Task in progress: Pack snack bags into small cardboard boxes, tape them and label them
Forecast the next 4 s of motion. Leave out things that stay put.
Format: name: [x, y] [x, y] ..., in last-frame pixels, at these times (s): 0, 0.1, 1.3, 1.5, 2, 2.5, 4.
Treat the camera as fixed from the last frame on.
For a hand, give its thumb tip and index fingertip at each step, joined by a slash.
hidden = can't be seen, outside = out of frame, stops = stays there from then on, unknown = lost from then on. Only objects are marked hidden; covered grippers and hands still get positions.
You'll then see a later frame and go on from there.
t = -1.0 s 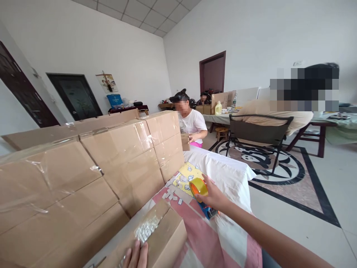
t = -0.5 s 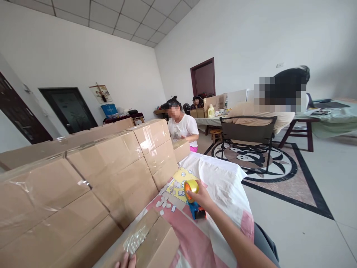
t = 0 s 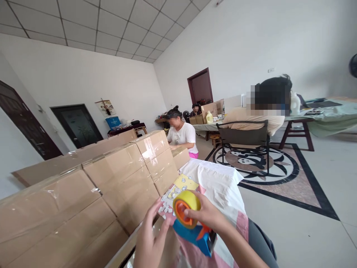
tape dispenser with yellow tape roll: [191, 220] [194, 232] [206, 230] [209, 229] [247, 242] [198, 199] [199, 195]
small cardboard box: [134, 249] [134, 249] [134, 249] [134, 249] [134, 249] [134, 249] [133, 260]
left hand: [170, 213]/[167, 199] [177, 206]/[178, 198] [205, 238]/[210, 252] [203, 267]/outside unknown
right hand: [183, 211]/[185, 192] [186, 224]/[185, 198] unknown

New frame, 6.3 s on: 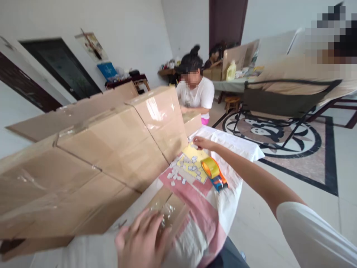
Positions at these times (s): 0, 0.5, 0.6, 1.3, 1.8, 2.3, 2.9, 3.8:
small white label: [191, 140] [193, 146] [196, 145] [201, 149] [207, 155] [230, 158] [215, 170] [197, 192]
right hand: [191, 145]/[193, 144] [194, 149]/[196, 147] [196, 148]/[198, 147] [201, 152]/[207, 154] [205, 156]/[210, 159] [230, 159]/[229, 166] [215, 171]/[219, 181] [198, 195]/[196, 199]

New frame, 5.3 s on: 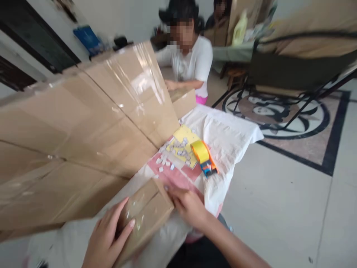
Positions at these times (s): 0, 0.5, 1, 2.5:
small cardboard box: [142, 217] [139, 229] [136, 242] [138, 234]
small white label: [166, 188] [176, 191] [187, 194] [164, 196]
right hand: [172, 205]/[164, 209] [164, 199]/[163, 199] [187, 194]/[192, 200] [166, 196]/[163, 200]

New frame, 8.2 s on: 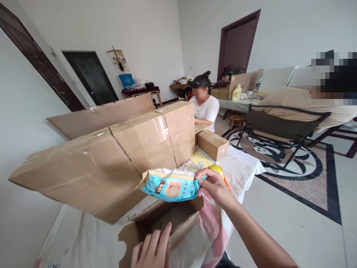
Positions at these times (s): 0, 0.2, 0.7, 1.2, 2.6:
blue snack bag: [170, 186] [170, 191] [166, 215] [163, 218] [162, 216]
left hand: [162, 237]/[169, 221] [166, 251]/[173, 241] [170, 256]/[177, 245] [171, 252]/[176, 243] outside/[127, 235]
right hand: [197, 179]/[195, 178] [197, 182]/[196, 180] [180, 210]/[172, 214] [178, 213]/[178, 217] [198, 193]/[191, 184]

